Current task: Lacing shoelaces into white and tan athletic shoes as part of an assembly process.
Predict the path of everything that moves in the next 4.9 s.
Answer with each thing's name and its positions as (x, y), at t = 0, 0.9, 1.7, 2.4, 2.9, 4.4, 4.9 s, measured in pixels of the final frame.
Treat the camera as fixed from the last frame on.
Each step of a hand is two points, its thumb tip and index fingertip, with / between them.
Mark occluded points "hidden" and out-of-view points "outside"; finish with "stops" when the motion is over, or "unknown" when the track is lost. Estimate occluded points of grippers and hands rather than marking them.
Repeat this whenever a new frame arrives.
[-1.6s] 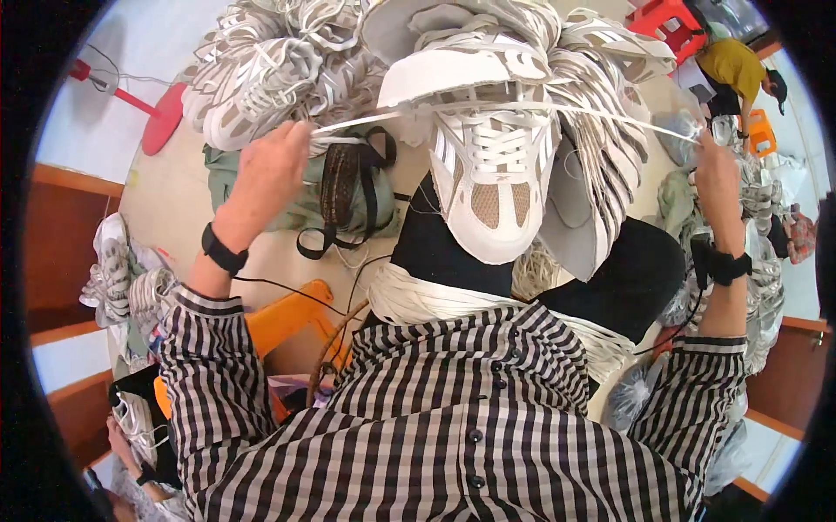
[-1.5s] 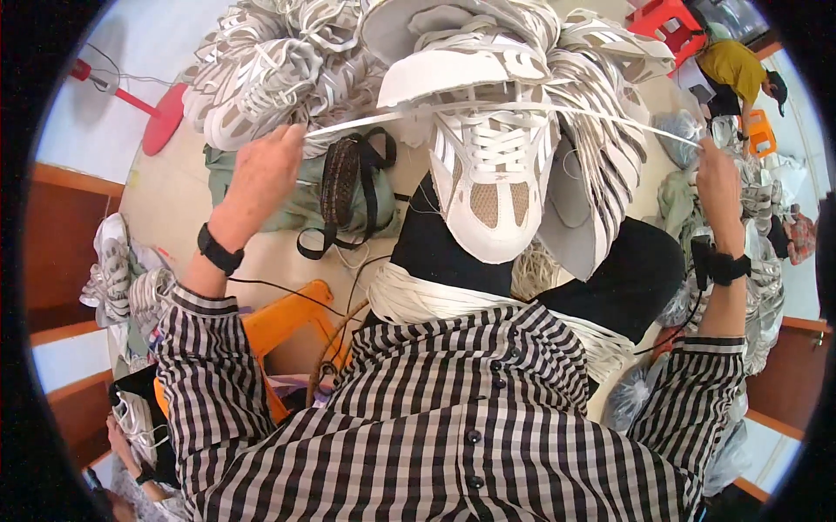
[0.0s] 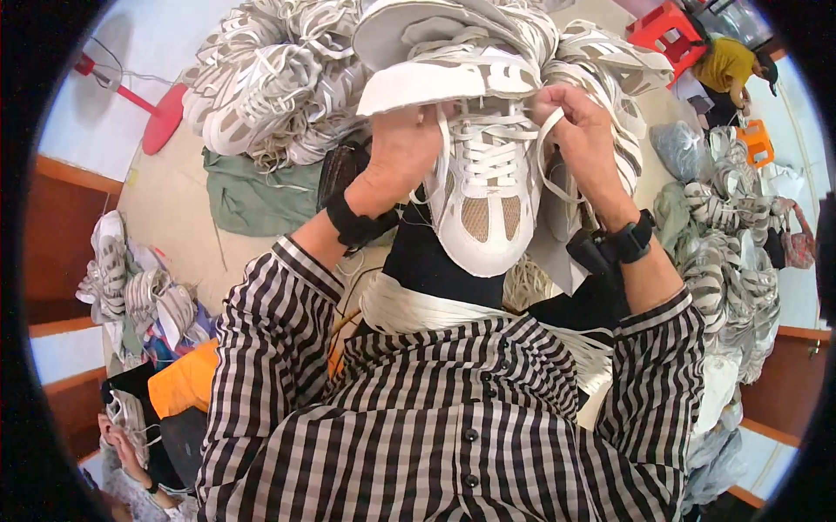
white flat shoelace: (491, 128) (490, 132) (485, 130) (473, 131) (477, 129) (494, 124) (491, 129)
left hand: (434, 100)/(442, 96) (437, 105)/(442, 96) (446, 113)/(460, 94) (443, 108)/(446, 93) (451, 110)/(444, 105) (457, 105)/(456, 92) (442, 141)/(450, 129)
right hand: (538, 107)/(534, 105) (530, 111)/(528, 107) (518, 107)/(522, 102) (524, 165)/(489, 138) (497, 102)/(491, 94) (632, 127)/(633, 118) (543, 109)/(537, 98)

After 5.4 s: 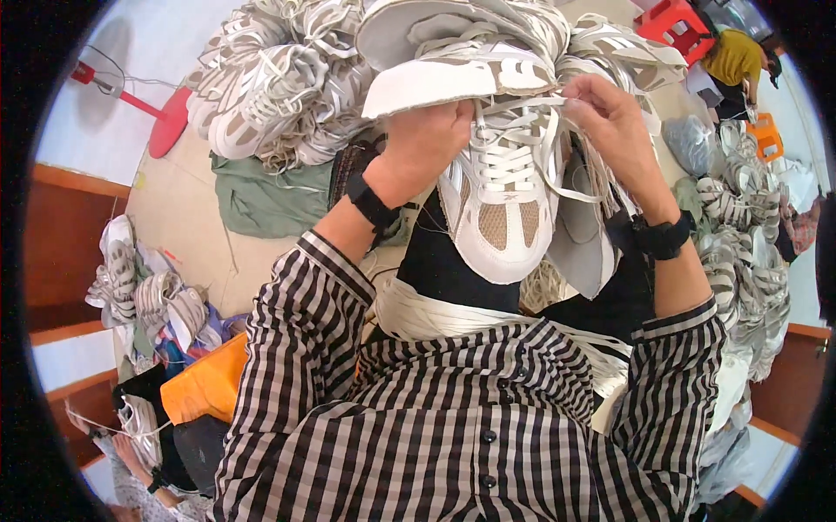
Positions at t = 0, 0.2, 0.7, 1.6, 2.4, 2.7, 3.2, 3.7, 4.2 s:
left hand: (463, 101)/(462, 98) (469, 106)/(471, 97) (474, 117)/(470, 110) (485, 90)/(483, 82) (517, 117)/(519, 118) (522, 120)/(516, 120) (457, 127)/(462, 112) (272, 114)/(274, 119) (244, 135)/(244, 135)
right hand: (572, 107)/(569, 103) (596, 104)/(585, 97) (631, 86)/(626, 77) (554, 130)/(545, 98) (562, 117)/(554, 105) (546, 116)/(549, 116) (614, 80)/(593, 95) (576, 86)/(559, 107) (544, 118)/(545, 118)

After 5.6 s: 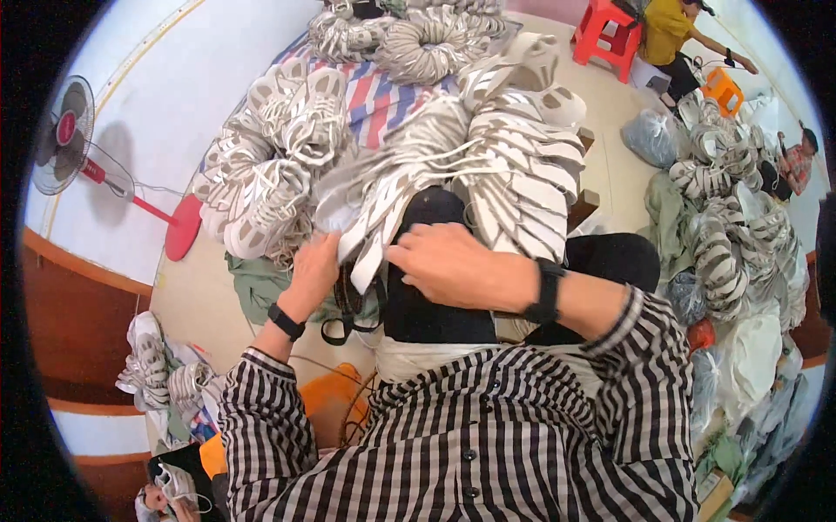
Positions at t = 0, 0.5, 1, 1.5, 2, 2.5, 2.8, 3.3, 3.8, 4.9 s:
stack of white and tan shoe uppers: (470, 176) (474, 162) (481, 144) (490, 133) (546, 66) (562, 140) (484, 157) (469, 173) (454, 171) (529, 190)
left hand: (332, 256)/(342, 225) (432, 94)/(438, 92) (470, 110)/(472, 109) (454, 76)/(476, 86) outside (552, 76)/(565, 59) (433, 113)/(448, 103) (391, 154)/(411, 149) (364, 161)/(375, 151) (527, 118)/(529, 112)
right hand: (413, 281)/(408, 263) (490, 245)/(483, 216) (496, 261)/(487, 233) (496, 281)/(486, 259) (510, 270)/(500, 242) (511, 268)/(504, 246) (540, 290)/(539, 276) (599, 155)/(601, 145) (569, 178)/(578, 171) (639, 184)/(623, 181)

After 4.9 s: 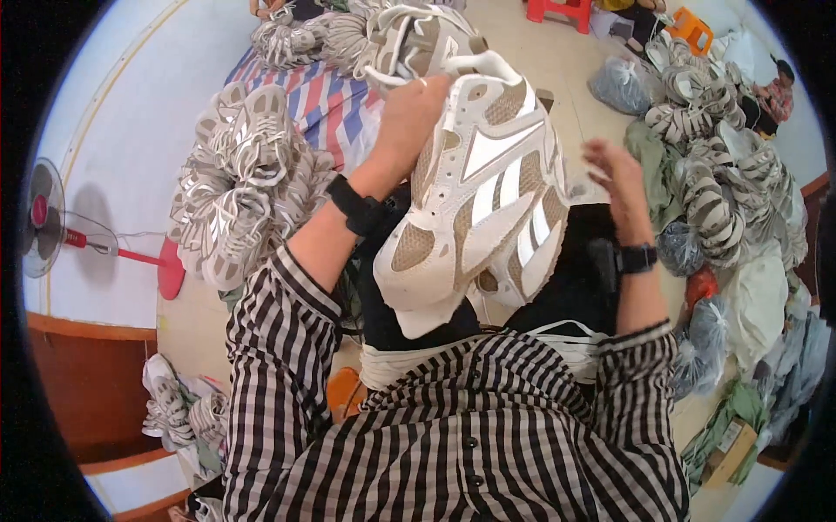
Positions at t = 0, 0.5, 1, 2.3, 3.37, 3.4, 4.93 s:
stack of white and tan shoe uppers: (470, 176) (499, 177) (532, 187) (507, 180) (502, 194) (500, 193) (508, 212)
left hand: (455, 99)/(457, 91) (511, 159)/(471, 132) (541, 163)/(493, 120) (506, 124)/(515, 129) (471, 159)/(473, 139) (472, 157)/(474, 138) (490, 175)/(480, 130)
right hand: (603, 143)/(586, 141) (526, 173)/(521, 164) (580, 137)/(571, 136) (520, 179)/(530, 141) (517, 185)/(527, 142) (518, 188)/(526, 145) (538, 217)/(557, 150)

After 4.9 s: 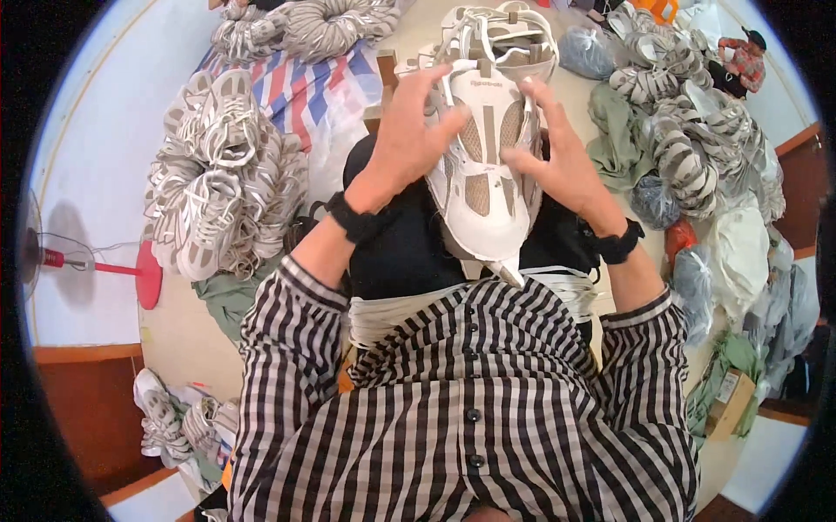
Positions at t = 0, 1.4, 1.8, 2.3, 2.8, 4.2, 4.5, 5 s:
white flat shoelace: hidden hidden hidden (543, 270) (522, 286) (449, 164) (488, 282) (445, 252)
left hand: (462, 114)/(448, 75) (430, 161)/(485, 134) (432, 125)/(483, 91) (420, 223)/(457, 188) (473, 314)/(497, 284) unknown
right hand: (513, 150)/(525, 86) (527, 262)/(524, 241) (520, 153)/(532, 159) (575, 258)/(578, 253) (556, 290)/(559, 285) (677, 195)/(676, 196) (691, 220)/(691, 217) (625, 189)/(621, 172)

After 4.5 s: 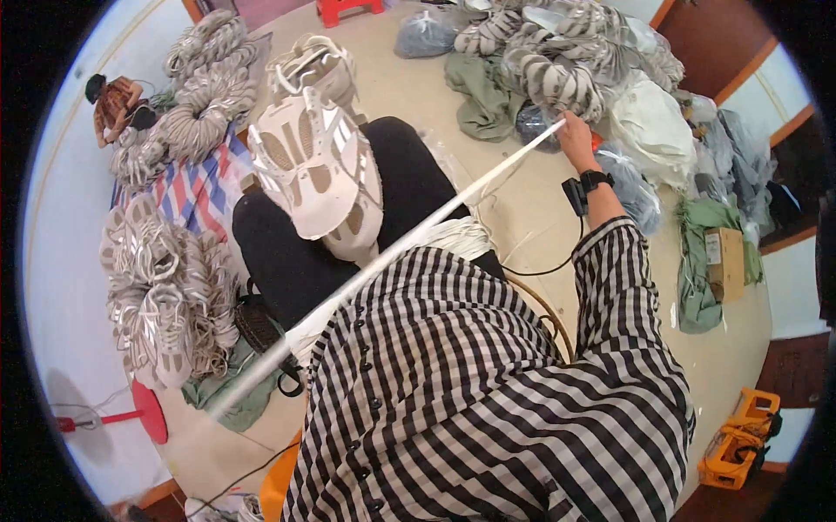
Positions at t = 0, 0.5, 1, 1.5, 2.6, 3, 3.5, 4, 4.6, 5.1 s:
white flat shoelace: (372, 270) (292, 259) (163, 238) (187, 246) (223, 201) (292, 299) (362, 208) stops
left hand: (95, 449)/(89, 445) (100, 343)/(98, 326) (149, 229)/(157, 214) (139, 224)/(150, 206) (86, 294)/(100, 303) (162, 504)/(169, 479) (303, 214)/(293, 180) (348, 247)/(344, 198) stops
right hand: (563, 120)/(563, 118) (426, 130)/(415, 118) (184, 294)/(174, 277) (191, 249)/(203, 274) (469, 119)/(465, 118) (474, 110)/(471, 105) (326, 133)/(331, 130) (347, 142)/(353, 142) (348, 167)/(342, 162) (344, 166)/(338, 159)

